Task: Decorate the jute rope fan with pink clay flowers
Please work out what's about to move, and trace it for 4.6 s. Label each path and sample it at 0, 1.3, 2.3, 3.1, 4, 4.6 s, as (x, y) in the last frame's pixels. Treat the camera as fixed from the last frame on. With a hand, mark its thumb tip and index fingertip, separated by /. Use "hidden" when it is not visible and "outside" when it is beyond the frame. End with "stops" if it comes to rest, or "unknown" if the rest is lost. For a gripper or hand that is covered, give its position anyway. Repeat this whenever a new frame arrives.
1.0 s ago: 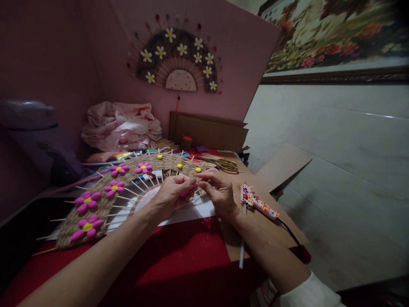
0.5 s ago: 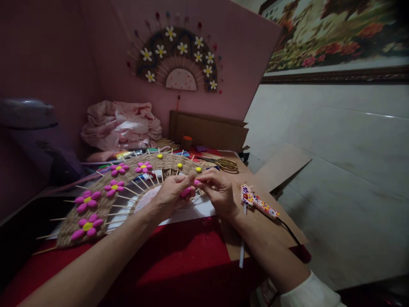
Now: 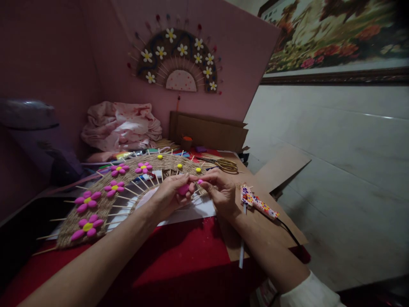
left hand: (193, 175)/(198, 179) (199, 181)/(196, 188) (200, 182)/(201, 184) (201, 189)/(204, 186) (194, 181)/(198, 178) (199, 189)/(205, 186)
right hand: (201, 182)/(201, 182) (199, 186)/(196, 181) (199, 185)/(201, 172) (201, 183)/(198, 171) (200, 181)/(201, 169) (200, 182)/(196, 170)

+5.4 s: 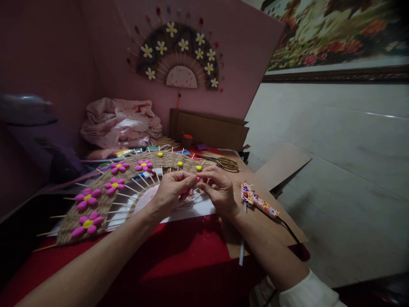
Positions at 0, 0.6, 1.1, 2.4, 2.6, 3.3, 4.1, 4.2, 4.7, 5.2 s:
lump of pink clay: (183, 195) (184, 191) (186, 186) (187, 187) (188, 188) (187, 188) (186, 187) (186, 188) (184, 194) (185, 192)
left hand: (201, 176)/(195, 186) (199, 175)/(194, 187) (194, 177)/(196, 171) (194, 179)/(196, 172) (194, 182)/(197, 172) (194, 180)/(197, 172) (194, 180)/(197, 173) (198, 178)/(197, 178) (200, 177)/(198, 185) (200, 177)/(195, 188)
right hand: (198, 183)/(196, 178) (199, 182)/(198, 179) (201, 179)/(200, 178) (193, 186)/(192, 185) (195, 184)/(194, 185) (195, 188)/(190, 182) (202, 177)/(200, 176) (201, 177)/(201, 175) (201, 180)/(199, 179) (197, 183)/(197, 178)

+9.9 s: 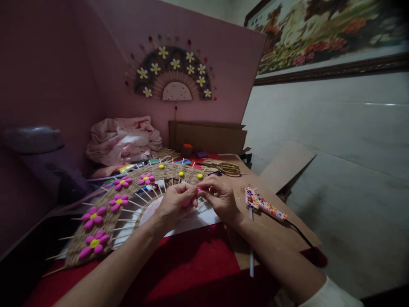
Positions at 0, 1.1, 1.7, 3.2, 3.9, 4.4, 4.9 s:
right hand: (198, 192)/(197, 188) (200, 191)/(198, 186) (201, 189)/(199, 186) (201, 190)/(202, 188) (202, 189)/(200, 188) (201, 189)/(200, 188) (213, 176)/(210, 174)

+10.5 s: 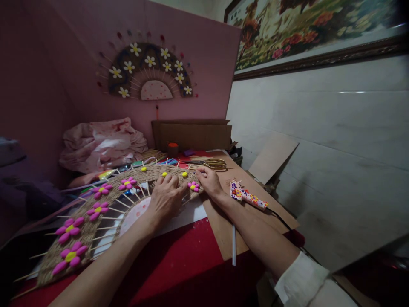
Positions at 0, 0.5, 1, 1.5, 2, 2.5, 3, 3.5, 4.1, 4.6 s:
lump of pink clay: hidden hidden (173, 182) (173, 192) (173, 192) (172, 190) (176, 194) (170, 193) (165, 196) (165, 195)
left hand: (182, 190)/(189, 184) (185, 192)/(192, 185) (177, 181)/(181, 176) (176, 185)/(177, 179) (181, 190)/(180, 191) (180, 191)/(175, 191) (178, 186)/(175, 191) (181, 192)/(175, 193) (180, 189)/(176, 199) (180, 189)/(177, 197)
right hand: (196, 170)/(195, 172) (196, 170)/(196, 172) (196, 171)/(195, 172) (179, 193)/(177, 184) (180, 194)/(178, 194) (180, 193)/(180, 194) (183, 193)/(178, 190) (179, 197)/(181, 198) (179, 196)/(183, 192) (179, 194)/(179, 188)

